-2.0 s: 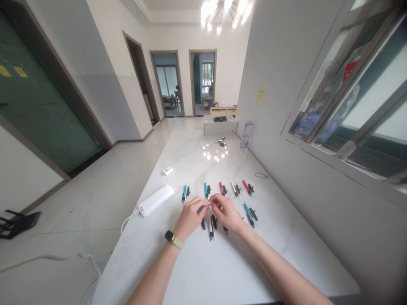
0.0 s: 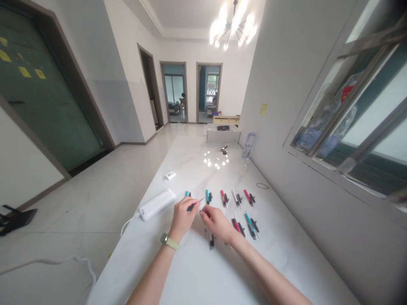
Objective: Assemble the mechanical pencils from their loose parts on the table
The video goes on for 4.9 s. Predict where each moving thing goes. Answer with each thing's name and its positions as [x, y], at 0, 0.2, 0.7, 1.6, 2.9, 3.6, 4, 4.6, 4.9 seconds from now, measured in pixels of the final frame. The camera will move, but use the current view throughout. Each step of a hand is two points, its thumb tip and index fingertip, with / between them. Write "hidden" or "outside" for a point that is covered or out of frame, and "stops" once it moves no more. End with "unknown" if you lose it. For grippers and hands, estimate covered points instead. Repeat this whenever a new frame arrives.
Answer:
teal pencil barrel: [191, 207] [194, 208] [199, 212] [200, 212] [200, 214] stops
black pencil grip: [202, 212] [218, 206] [220, 200] [208, 208] [207, 212] stops
left hand: [198, 203]/[201, 204] [201, 205]/[203, 207] [206, 209]/[208, 211] [208, 214]/[207, 211] [208, 215]/[209, 213] [208, 216]/[210, 212] [206, 217]/[210, 208] [207, 216]/[210, 211] [207, 216]/[211, 213]
right hand: [203, 213]/[203, 220] [220, 197]/[218, 205] [225, 198]/[226, 197] [215, 206]/[210, 207] [211, 212]/[213, 214] [211, 215]/[212, 217] [212, 213]/[215, 218] [211, 214]/[214, 218] [211, 210]/[214, 219]

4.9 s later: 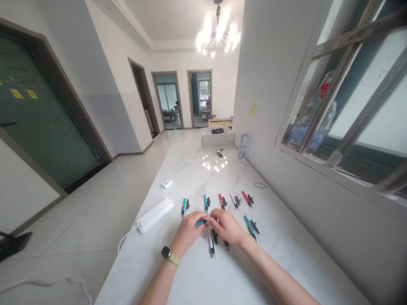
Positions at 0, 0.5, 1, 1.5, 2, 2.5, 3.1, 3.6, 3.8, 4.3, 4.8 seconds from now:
teal pencil barrel: [200, 223] [197, 221] [197, 222] [198, 222] [198, 219] [192, 213] [193, 214] [195, 216] [198, 218] stops
black pencil grip: [205, 221] [206, 218] [206, 219] [206, 220] [205, 215] [199, 208] [200, 208] [203, 211] [206, 213] stops
silver cone tip: [203, 236] [203, 236] [203, 236] [203, 236] [203, 236] hidden hidden [214, 211] [215, 206] [214, 208] [213, 212]
left hand: [205, 223]/[209, 219] [203, 222]/[204, 223] [203, 222]/[204, 223] [203, 221]/[204, 224] [201, 218]/[202, 219] [196, 213]/[197, 213] [197, 213]/[199, 212] [200, 215]/[201, 214] [202, 218]/[204, 217] stops
right hand: [209, 216]/[212, 225] [211, 218]/[209, 219] [211, 218]/[210, 220] [210, 216]/[212, 222] [212, 212]/[212, 211] [201, 239]/[203, 242] [207, 236]/[205, 236] [216, 209]/[215, 213] [218, 206]/[217, 208] [218, 208]/[214, 208] [216, 211]/[213, 211]

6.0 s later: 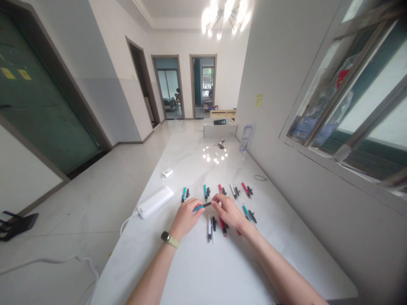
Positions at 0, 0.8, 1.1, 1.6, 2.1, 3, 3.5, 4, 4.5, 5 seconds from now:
teal pencil barrel: [198, 208] [199, 208] [198, 208] [198, 208] [198, 208] [195, 197] [192, 196] [191, 199] [192, 197] [183, 192]
black pencil grip: [207, 205] [207, 205] [207, 204] [207, 205] [207, 207] [205, 200] [202, 203] [200, 205] [200, 204] [192, 195]
silver cone tip: [212, 203] [213, 203] [213, 203] hidden hidden hidden hidden hidden hidden [198, 197]
left hand: [203, 208]/[204, 209] [203, 208]/[204, 208] [203, 209]/[204, 208] [203, 209]/[205, 209] [202, 209]/[202, 209] [190, 194]/[188, 194] [185, 192]/[180, 185] [184, 193]/[180, 190] [188, 193]/[180, 187] [179, 190]/[170, 188]
right hand: [213, 201]/[213, 205] [215, 203]/[212, 205] [216, 203]/[213, 204] [215, 201]/[214, 206] [213, 201]/[215, 211] [212, 202]/[212, 209] [207, 205]/[208, 215] [206, 209]/[207, 216] [205, 206]/[208, 217] [217, 195]/[215, 205]

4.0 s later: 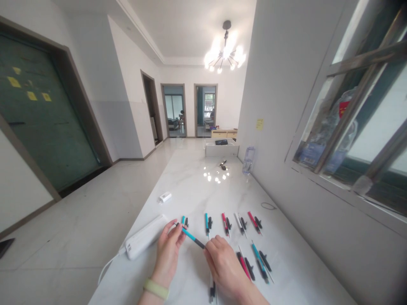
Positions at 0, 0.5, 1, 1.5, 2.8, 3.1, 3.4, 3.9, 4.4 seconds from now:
teal pencil barrel: [189, 235] [191, 233] [180, 225] [184, 246] [159, 268] [162, 263] stops
black pencil grip: [200, 244] [201, 243] [191, 229] [184, 265] [152, 287] stops
silver cone tip: hidden hidden [198, 232] [184, 279] [147, 302] stops
white pencil barrel: [212, 284] [212, 284] [212, 284] [212, 284] [212, 284] [212, 284] [212, 284] [208, 279] [206, 260]
left hand: [182, 226]/[177, 220] [187, 226]/[178, 217] [176, 222]/[167, 218] [188, 233]/[183, 222] [169, 247]/[166, 238] [213, 261]/[213, 251] [214, 264]/[213, 253] [213, 270]/[212, 256] [203, 266]/[207, 253]
right hand: [208, 249]/[208, 261] [206, 245]/[209, 261] [220, 230]/[218, 243] [222, 231]/[223, 246] [224, 230]/[224, 244] [223, 232]/[226, 247] [221, 234]/[224, 247] [221, 233]/[224, 247] [216, 248]/[219, 258]

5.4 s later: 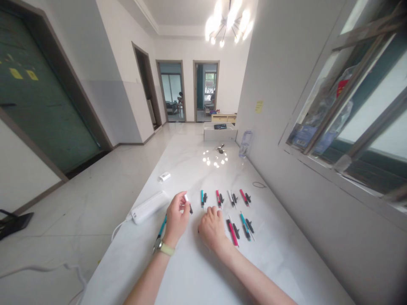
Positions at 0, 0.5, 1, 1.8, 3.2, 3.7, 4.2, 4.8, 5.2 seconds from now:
white pencil barrel: [188, 202] [203, 219] [210, 227] [204, 219] hidden [192, 209] [197, 210] [197, 213] [199, 213]
thin white refill tube: [213, 223] [216, 213] [223, 201] [210, 209] hidden [200, 202] [205, 204] [204, 209] [205, 210]
small metal spring: hidden hidden hidden hidden hidden hidden [212, 200] [211, 205] [208, 207]
left hand: [188, 201]/[188, 193] [205, 211]/[207, 208] [212, 219]/[216, 220] [208, 213]/[210, 215] unknown
right hand: [205, 221]/[205, 220] [223, 194]/[218, 201] [229, 194]/[224, 197] [212, 202]/[210, 209] [201, 225]/[197, 225] [200, 230]/[194, 228] [216, 201]/[213, 203] [214, 203]/[213, 201] [212, 209]/[208, 208]

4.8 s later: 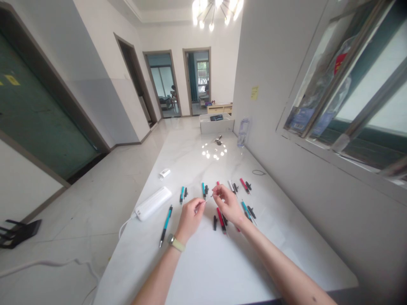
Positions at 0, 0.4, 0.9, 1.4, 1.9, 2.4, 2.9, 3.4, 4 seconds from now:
black pencil grip: [215, 224] [215, 224] [215, 224] [215, 224] [215, 224] [202, 226] [206, 217] [219, 196] [216, 202]
right hand: [216, 194]/[214, 192] [213, 199]/[210, 199] [210, 199]/[210, 202] [218, 209]/[214, 211] [212, 220]/[208, 218] [202, 220]/[203, 216] [207, 219]/[201, 214] [225, 196]/[227, 195] [222, 202]/[222, 200]

